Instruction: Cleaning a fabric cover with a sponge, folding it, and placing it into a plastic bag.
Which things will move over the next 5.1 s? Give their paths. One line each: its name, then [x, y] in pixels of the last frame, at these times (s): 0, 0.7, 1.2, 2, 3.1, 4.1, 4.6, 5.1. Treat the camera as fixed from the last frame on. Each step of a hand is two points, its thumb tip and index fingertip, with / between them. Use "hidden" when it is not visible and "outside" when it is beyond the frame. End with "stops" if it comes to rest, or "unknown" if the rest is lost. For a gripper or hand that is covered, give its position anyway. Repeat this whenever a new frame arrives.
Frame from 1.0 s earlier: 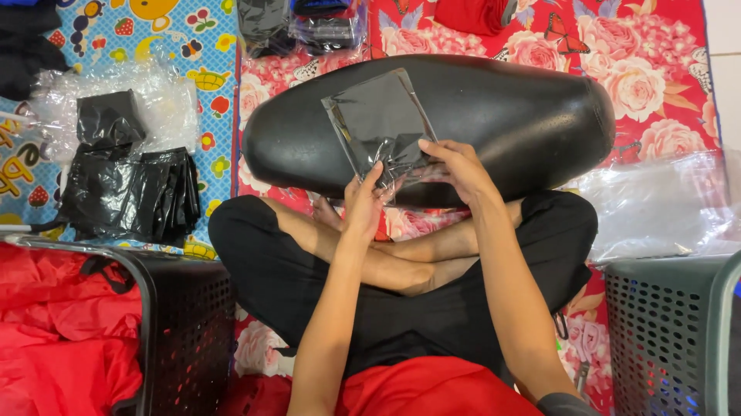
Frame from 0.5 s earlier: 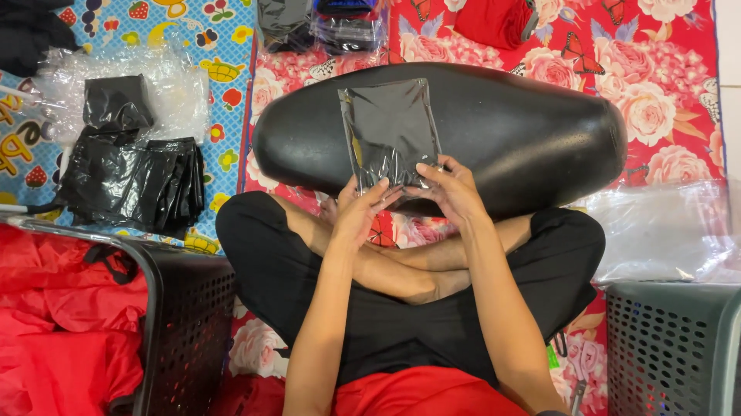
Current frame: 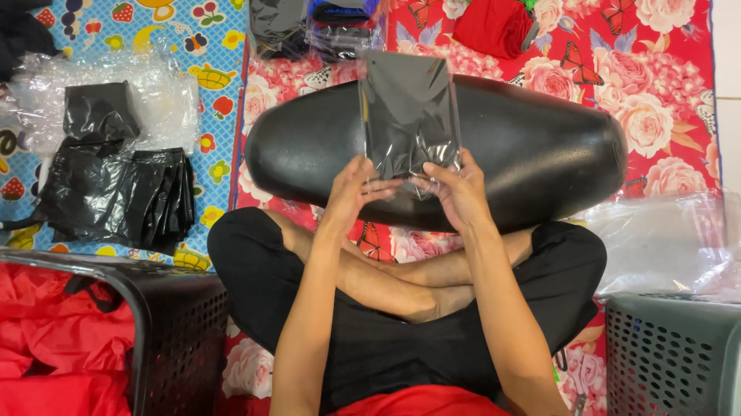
folded black cover in clear plastic bag: [409, 118] [419, 25] [409, 33] [431, 22] stops
loose black fabric seat cover: hidden hidden hidden hidden outside [714, 359] outside outside
left hand: [369, 163]/[377, 157] [365, 155]/[361, 147] [363, 158]/[360, 149] [363, 158]/[359, 150] [392, 162]/[393, 157] [493, 196]/[497, 195] [448, 182]/[449, 179] [528, 211]/[528, 198]
right hand: [427, 166]/[443, 150] [432, 55]/[445, 37] [416, 68]/[432, 63] [440, 33]/[447, 28] outside [704, 383]/[711, 378] outside outside

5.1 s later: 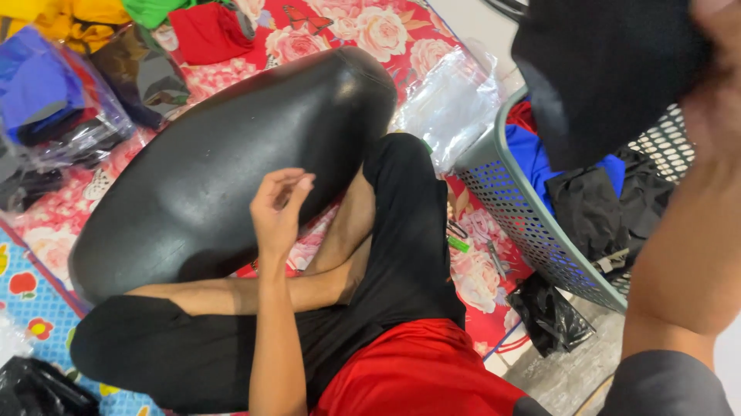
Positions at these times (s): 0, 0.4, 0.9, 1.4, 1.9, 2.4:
loose black fabric seat cover: [608, 75] [346, 104] [287, 141] [227, 177] [240, 185] [287, 164]
left hand: [306, 185]/[301, 175] [320, 191]/[285, 142] [192, 216]/[163, 210] [219, 252]/[203, 233] [225, 248]/[195, 259] [124, 204]/[148, 209]
right hand: [662, 80]/[724, 10] [381, 82]/[397, 47] [391, 93]/[390, 60] [260, 164]/[254, 150] [307, 176]/[301, 138] [372, 120]/[372, 113]

